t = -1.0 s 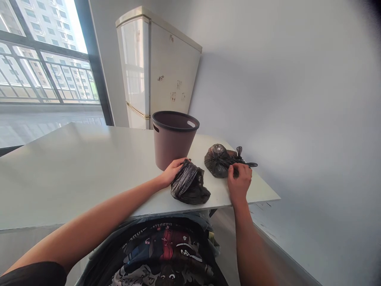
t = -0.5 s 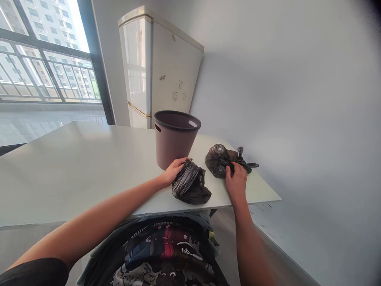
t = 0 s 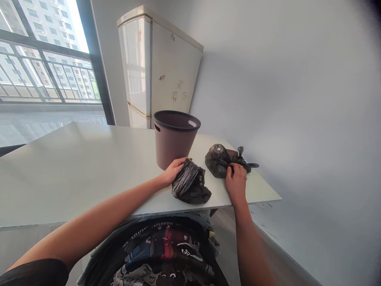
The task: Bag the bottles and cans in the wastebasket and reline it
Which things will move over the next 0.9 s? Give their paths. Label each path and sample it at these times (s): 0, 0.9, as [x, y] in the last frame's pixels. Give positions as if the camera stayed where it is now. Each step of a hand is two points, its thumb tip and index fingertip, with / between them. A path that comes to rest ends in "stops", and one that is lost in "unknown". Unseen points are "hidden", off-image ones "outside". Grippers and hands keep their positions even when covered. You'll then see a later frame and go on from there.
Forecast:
right hand: [230, 168]/[228, 165] [238, 172]/[233, 167]

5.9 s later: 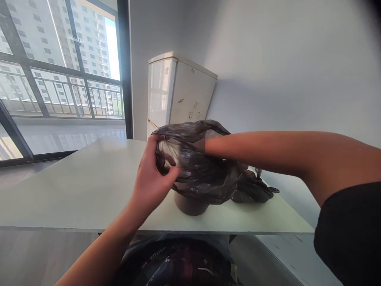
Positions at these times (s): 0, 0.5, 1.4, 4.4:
mauve plastic wastebasket: [193, 189] [193, 189] [193, 189] [200, 180]
empty black bin liner: [199, 163] [194, 165] [203, 167] [205, 171]
left hand: [176, 167]/[171, 137] [171, 153]/[167, 138] [173, 155]/[173, 157] [182, 192]/[173, 157]

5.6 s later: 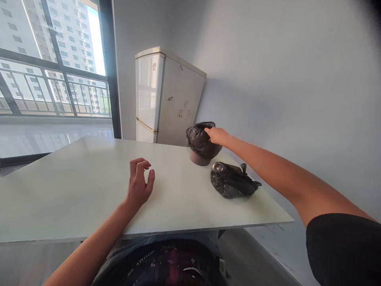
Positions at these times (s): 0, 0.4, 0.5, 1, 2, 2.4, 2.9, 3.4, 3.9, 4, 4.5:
mauve plastic wastebasket: [202, 146] [222, 149] stops
empty black bin liner: [203, 139] [223, 144] [227, 144] stops
black bag of bottles and cans: [231, 181] [231, 181] [231, 181] [235, 182] [159, 166] [169, 165] [167, 167] [169, 170] stops
orange soda can: hidden hidden hidden hidden hidden hidden hidden [171, 178] [179, 180] [181, 182] [178, 178]
left hand: [152, 171]/[152, 167] [152, 171]/[153, 168] [153, 171]/[154, 168] [162, 173]/[163, 170] [165, 177]/[165, 165] [166, 181]/[173, 175] [163, 159]/[162, 162] [146, 147]/[145, 150] [147, 151]/[146, 153] [145, 153]/[144, 154] [148, 165]/[148, 163]
right hand: [210, 140]/[207, 134] [227, 145]/[225, 136] [226, 145]/[226, 132] [240, 170]/[243, 179] [218, 196]/[217, 197] [193, 186]/[192, 183] [176, 168]/[175, 169] [197, 155]/[196, 161] [187, 169]/[181, 168] [183, 171]/[176, 172] [182, 170]/[175, 169]

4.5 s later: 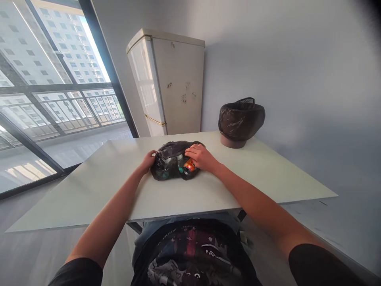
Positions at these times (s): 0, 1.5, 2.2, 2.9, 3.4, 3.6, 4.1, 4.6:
black bag of bottles and cans: [176, 160] [186, 165] [187, 164] [189, 165] [189, 168] [188, 167] [188, 170] [186, 171]
right hand: [192, 157]/[184, 157] [191, 201]/[192, 204] [188, 199]/[186, 201] [191, 199]/[188, 200] [192, 203]/[193, 201] [191, 201]/[193, 200] [192, 205]/[193, 204] [189, 200]/[192, 202]

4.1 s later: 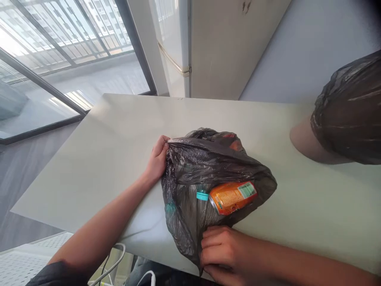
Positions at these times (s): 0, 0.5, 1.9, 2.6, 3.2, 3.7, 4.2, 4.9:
black bag of bottles and cans: [211, 187] [209, 190] [198, 232] [204, 210] [201, 203] [208, 210] [211, 201] [213, 232]
orange soda can: [233, 197] [233, 197] [230, 203] [246, 170] [230, 181] [226, 184] [232, 180] [243, 172]
clear bottle with teal cap: [176, 187] [176, 187] [176, 187] [176, 187] [176, 187] [176, 187] [176, 187] [186, 189]
left hand: [169, 142]/[169, 148] [169, 143]/[169, 148] [164, 156]/[173, 156] [179, 149]/[188, 140] [172, 151]/[184, 140] [167, 166]/[191, 167] [168, 157]/[189, 152] [181, 172]/[195, 170]
right hand: [208, 272]/[210, 278] [205, 269]/[209, 278] [237, 235]/[232, 215] [254, 205]/[259, 157] [241, 204]/[222, 192] [234, 203]/[220, 186] unknown

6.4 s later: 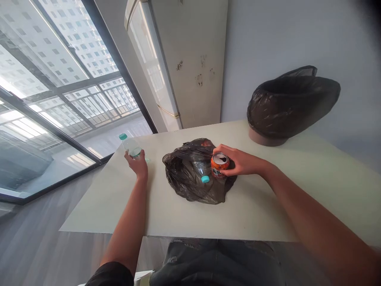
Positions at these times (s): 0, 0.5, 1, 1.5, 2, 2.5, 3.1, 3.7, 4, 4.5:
black bag of bottles and cans: [198, 172] [198, 172] [198, 172] [198, 172] [198, 172] [198, 172] [205, 172] stops
orange soda can: [220, 164] [223, 159] [198, 172] [150, 143] [163, 153] stops
clear bottle with teal cap: [201, 168] [201, 168] [201, 168] [201, 168] [205, 168] [205, 163] [220, 158] [217, 157] [214, 158] [207, 160]
left hand: [143, 151]/[129, 149] [142, 150]/[130, 152] [184, 181]/[196, 163] [159, 150]/[149, 144] [173, 155]/[164, 151] [173, 156]/[162, 148] [179, 161]/[180, 153] [188, 165]/[190, 159] [191, 168]/[193, 162] [196, 183]/[197, 162]
right hand: [222, 172]/[214, 157] [222, 166]/[220, 151] [205, 185]/[200, 157] [224, 172]/[227, 175] [217, 171]/[205, 173] [213, 169]/[205, 165] [225, 147]/[226, 146] [218, 165]/[216, 152] [216, 173]/[212, 161] [202, 181]/[198, 160]

